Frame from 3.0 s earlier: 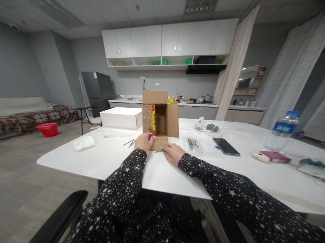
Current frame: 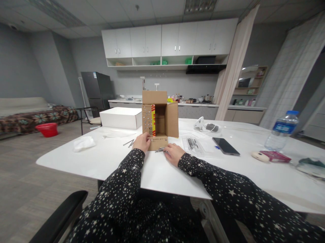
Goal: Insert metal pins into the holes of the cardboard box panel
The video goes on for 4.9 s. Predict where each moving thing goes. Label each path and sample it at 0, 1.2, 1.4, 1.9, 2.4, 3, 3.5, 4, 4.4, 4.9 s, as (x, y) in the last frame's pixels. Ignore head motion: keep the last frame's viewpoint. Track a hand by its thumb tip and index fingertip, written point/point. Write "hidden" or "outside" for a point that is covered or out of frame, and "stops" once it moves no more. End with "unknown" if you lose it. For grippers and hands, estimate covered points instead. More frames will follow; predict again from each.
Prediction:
thin metal pin: hidden (160, 149) (161, 149) (160, 148) (157, 141) (155, 138) (155, 139) (154, 138) (154, 138) (151, 136)
left hand: (149, 139)/(150, 138) (160, 149)/(158, 150) (160, 150)/(158, 150) (159, 149)/(158, 148) (157, 143)/(157, 142) (156, 140)/(156, 139) (156, 142)/(156, 141) (153, 142)/(154, 142) (153, 143)/(155, 142) (149, 141)/(151, 139)

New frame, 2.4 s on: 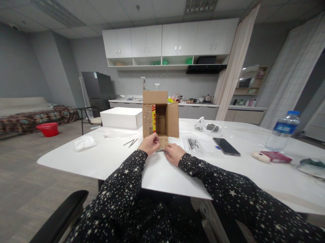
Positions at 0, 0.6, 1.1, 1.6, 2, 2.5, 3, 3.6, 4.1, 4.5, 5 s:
thin metal pin: (157, 141) (155, 138) (156, 139) (154, 138) stops
left hand: (158, 143)/(157, 142) (156, 140)/(157, 139) (156, 142)/(156, 141) (154, 143)/(155, 142) (153, 143)/(155, 142) (150, 141)/(152, 139) (149, 140)/(151, 138) (150, 139)/(152, 139) (150, 140)/(152, 139) (151, 140)/(152, 138) (153, 141)/(154, 140)

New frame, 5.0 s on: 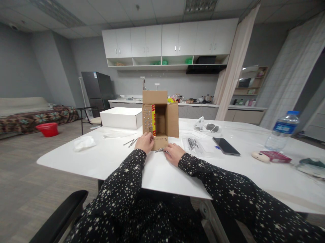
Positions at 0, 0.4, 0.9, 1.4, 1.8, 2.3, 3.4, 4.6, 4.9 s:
thin metal pin: hidden (161, 149) (161, 148) (159, 142) (158, 140) (158, 139) (154, 136) stops
left hand: (153, 141)/(154, 140) (161, 149)/(159, 150) (161, 149)/(160, 149) (159, 145)/(159, 144) (157, 142)/(158, 141) (158, 142)/(159, 141) (154, 139)/(155, 138) stops

